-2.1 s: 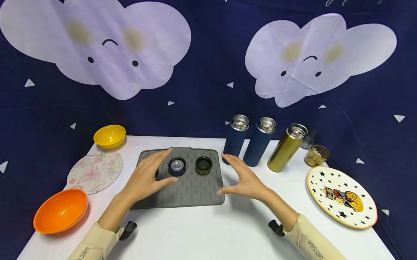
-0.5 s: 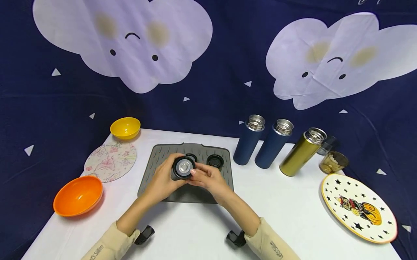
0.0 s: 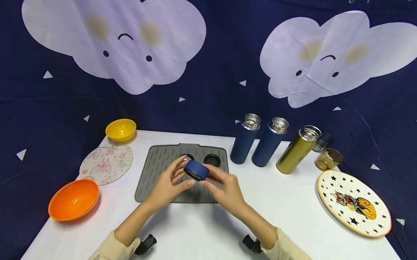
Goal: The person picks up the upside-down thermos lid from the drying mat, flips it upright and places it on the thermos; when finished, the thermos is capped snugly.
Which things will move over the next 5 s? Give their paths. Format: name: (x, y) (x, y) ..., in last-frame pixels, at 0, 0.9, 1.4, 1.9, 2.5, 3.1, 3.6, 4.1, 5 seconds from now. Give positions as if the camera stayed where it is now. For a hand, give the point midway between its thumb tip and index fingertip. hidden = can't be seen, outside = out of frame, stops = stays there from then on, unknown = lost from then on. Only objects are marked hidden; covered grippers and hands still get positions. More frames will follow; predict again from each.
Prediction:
navy lid with silver top: (196, 170) (202, 174) (206, 173) (240, 157) (270, 154) (269, 155) hidden hidden (268, 155)
navy thermos: (244, 139) (244, 139) (245, 138) (253, 170) (253, 177) stops
left hand: (190, 169) (205, 176) (209, 174) (241, 158) (270, 155) (259, 146) unknown
right hand: (201, 175) (235, 154) (246, 135) (252, 164) (252, 171) stops

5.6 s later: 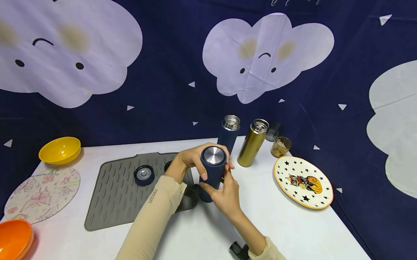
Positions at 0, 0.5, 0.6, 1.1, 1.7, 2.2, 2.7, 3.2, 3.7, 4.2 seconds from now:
navy lid with silver top: (214, 157) (215, 146) (212, 136) (204, 119) stops
navy lid with black top: (144, 175) (144, 175) (144, 175) (144, 175) (142, 175) (143, 175) (160, 180) (170, 182) (170, 188) (168, 191)
navy thermos: (210, 179) (210, 167) (208, 158) (200, 142) stops
left hand: (218, 171) (201, 152) (184, 153) (134, 168) (143, 173) (147, 173) (165, 181) (168, 181) (174, 185) (180, 190)
right hand: (210, 172) (208, 161) (207, 153) (203, 134) (204, 144) (182, 169) (170, 180) (175, 185) (178, 190) (176, 195)

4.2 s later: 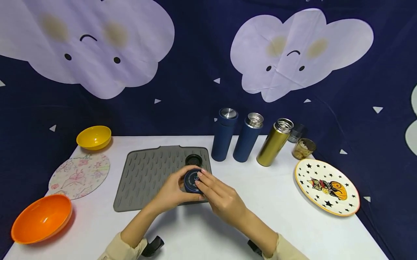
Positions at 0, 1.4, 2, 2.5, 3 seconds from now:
navy lid with black top: (194, 181) (205, 169) (230, 155) (251, 150) (250, 152)
navy thermos: (248, 138) (248, 148) (241, 173) stops
left hand: (203, 182) (211, 170) (235, 157) (254, 152) (252, 155)
right hand: (200, 186) (248, 142) (237, 166) stops

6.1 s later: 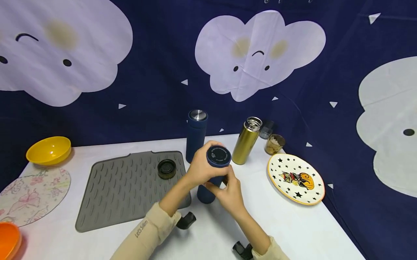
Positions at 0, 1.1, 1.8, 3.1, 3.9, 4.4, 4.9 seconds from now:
navy lid with black top: (218, 157) (227, 121) stops
gold thermos lid: (167, 169) (167, 169) (165, 168) (168, 186) (169, 192) (173, 194) (167, 187)
navy thermos: (210, 186) (221, 143) (220, 141) (221, 138) stops
left hand: (228, 159) (176, 164) (168, 164) (176, 185) (179, 190) (183, 193) (175, 187)
right hand: (211, 174) (222, 136) (225, 134) (178, 185) (178, 198) (183, 197) (253, 132)

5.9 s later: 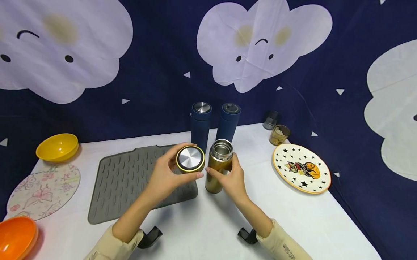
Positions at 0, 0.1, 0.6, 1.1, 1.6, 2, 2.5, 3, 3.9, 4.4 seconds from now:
gold thermos lid: (190, 159) (198, 152) (223, 147) (222, 149) (222, 149) (223, 149) (224, 147) (222, 149) (218, 153) (219, 155)
gold thermos: (218, 166) (218, 166) (217, 173) (218, 170) (217, 171) (216, 174) (216, 185) (214, 186) (214, 177) (213, 179)
left hand: (199, 159) (206, 154) (230, 148) (208, 139) (211, 140) (234, 151) (233, 149) (231, 150) (227, 158) (229, 155)
right hand: (215, 160) (215, 161) (216, 165) (215, 162) (215, 162) (216, 165) (219, 168) (217, 170) (213, 167) (211, 168)

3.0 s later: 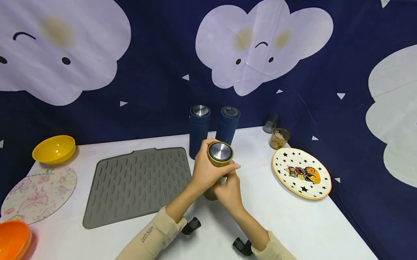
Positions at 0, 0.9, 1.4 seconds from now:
gold thermos: (211, 191) (211, 182) (211, 184)
left hand: (230, 154) (225, 162) (227, 159)

